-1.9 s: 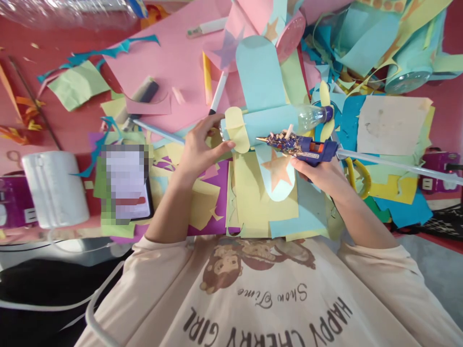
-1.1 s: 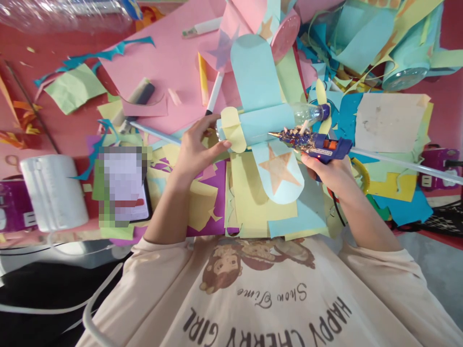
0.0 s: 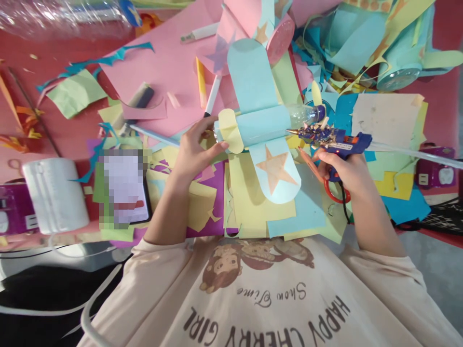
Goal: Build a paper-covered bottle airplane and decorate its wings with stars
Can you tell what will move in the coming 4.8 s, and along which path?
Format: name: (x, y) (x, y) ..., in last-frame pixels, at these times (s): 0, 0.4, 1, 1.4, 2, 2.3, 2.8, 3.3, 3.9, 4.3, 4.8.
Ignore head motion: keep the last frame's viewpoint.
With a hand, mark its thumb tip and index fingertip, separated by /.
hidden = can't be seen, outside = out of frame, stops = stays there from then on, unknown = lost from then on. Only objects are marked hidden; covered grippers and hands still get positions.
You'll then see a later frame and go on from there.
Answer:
paper-covered bottle airplane: (263, 125) (253, 119) (249, 117) (253, 119) (254, 125) stops
dark blue hot glue gun: (337, 143) (390, 145) (378, 150) stops
pale yellow paper strip: hidden hidden hidden hidden (293, 173) (317, 158) (289, 137) (254, 134) (257, 133) stops
left hand: (230, 141)/(223, 121) (213, 130)/(204, 116) (208, 125)/(202, 115) (216, 130)/(205, 113) (220, 144)/(206, 137) (226, 147)/(211, 117) (223, 143)/(217, 117) (239, 147)/(227, 121) (243, 145)/(227, 120) (241, 144)/(227, 120) (240, 142)/(227, 120)
right hand: (317, 153)/(320, 160) (378, 152)/(386, 155) (290, 174)/(285, 176) (269, 176)/(265, 174) (290, 175)/(291, 173) (319, 158)/(323, 146) (291, 128)/(301, 129) (252, 128)/(262, 131) (266, 128)/(270, 130) (274, 124)/(277, 127) (277, 121)/(283, 113)

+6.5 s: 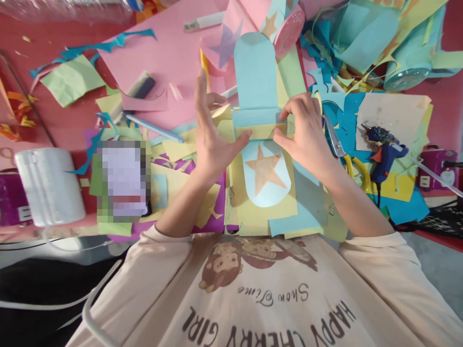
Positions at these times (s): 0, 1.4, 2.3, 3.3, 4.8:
paper-covered bottle airplane: (259, 122) (259, 122) (261, 130) (252, 133) (267, 121)
pale yellow paper strip: (260, 132) (261, 132) (261, 143) (252, 148) (271, 109)
orange marker pen: (318, 170) (318, 170) (315, 163) (339, 118) (355, 166)
right hand: (278, 128)/(278, 120) (285, 127)/(286, 121) (312, 161)/(315, 162) (322, 129)/(321, 126) (362, 168)/(334, 143)

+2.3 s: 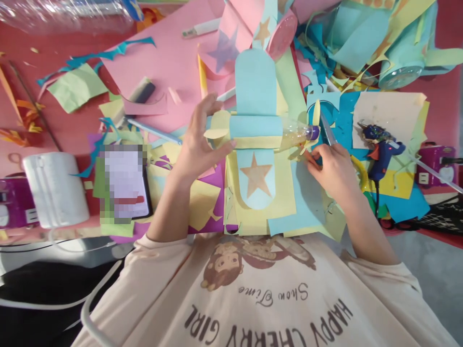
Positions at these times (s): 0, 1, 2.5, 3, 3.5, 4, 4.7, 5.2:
paper-covered bottle airplane: (257, 130) (248, 133) (263, 121) (256, 119) (256, 114) (258, 113) stops
pale yellow paper strip: (257, 143) (248, 148) (267, 110) (256, 107) (258, 101) (262, 100) (260, 98) (262, 103)
orange marker pen: (313, 162) (331, 117) (349, 163) (315, 152) (304, 132) (299, 132) (303, 131) (300, 134)
left hand: (238, 147)/(218, 102) (199, 176)/(210, 179) (209, 120)/(199, 112) (209, 121)/(184, 86) (253, 140)/(247, 105) (255, 138)/(253, 115) (252, 148)/(250, 132) (252, 151)/(249, 135)
right hand: (310, 160)/(312, 161) (317, 128)/(316, 125) (356, 165)/(328, 142) (318, 150)/(283, 148) (305, 126)/(274, 127) (302, 127)/(272, 129) (305, 127)/(275, 124) (299, 132)/(274, 128)

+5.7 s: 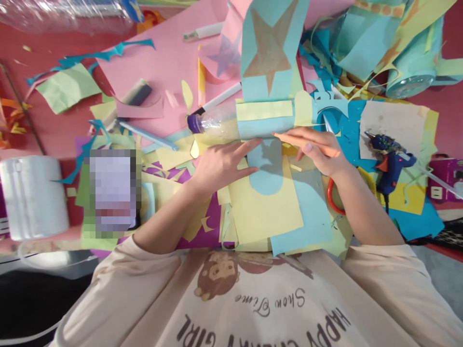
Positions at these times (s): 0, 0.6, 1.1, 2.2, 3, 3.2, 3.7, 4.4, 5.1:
orange marker pen: (307, 144) (291, 154) (284, 158) (279, 162) (292, 158) (296, 157) (303, 153) (312, 149) (322, 153)
right hand: (302, 145)/(280, 137) (272, 153)/(275, 161) (266, 162)/(269, 160) (265, 166)/(263, 166) (277, 162)/(283, 165) (279, 160)/(288, 165) (290, 154)/(300, 160) (294, 148)/(303, 159) (301, 144)/(296, 155)

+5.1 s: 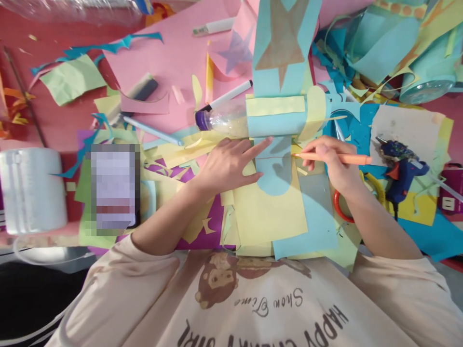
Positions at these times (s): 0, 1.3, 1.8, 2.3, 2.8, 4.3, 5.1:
orange marker pen: (333, 157) (315, 168) (300, 187) (295, 197) (311, 184) (298, 164) (295, 170)
right hand: (311, 147)/(304, 158) (292, 165)/(293, 168) (281, 182)/(281, 187) (276, 191)/(277, 198) (284, 185)/(279, 182) (285, 169)/(278, 155) (284, 174)/(275, 165)

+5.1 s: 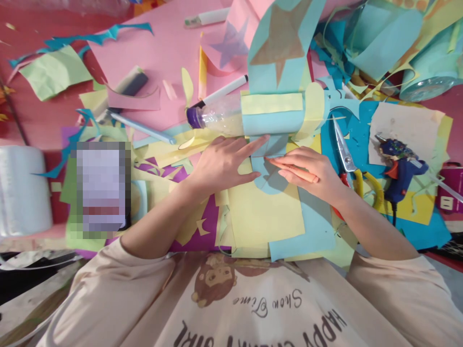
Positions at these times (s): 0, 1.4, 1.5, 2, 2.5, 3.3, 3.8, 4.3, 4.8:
orange marker pen: (292, 170) (290, 185) (290, 187) (290, 190) (299, 159) (300, 156) (300, 155) (301, 159) (305, 166)
right hand: (281, 174)/(272, 165) (278, 188)/(270, 185) (277, 190)/(270, 187) (277, 195)/(270, 192) (291, 168)/(282, 153) (293, 161)/(281, 147) (294, 160)/(282, 145) (293, 160)/(281, 151) (296, 163)/(289, 168)

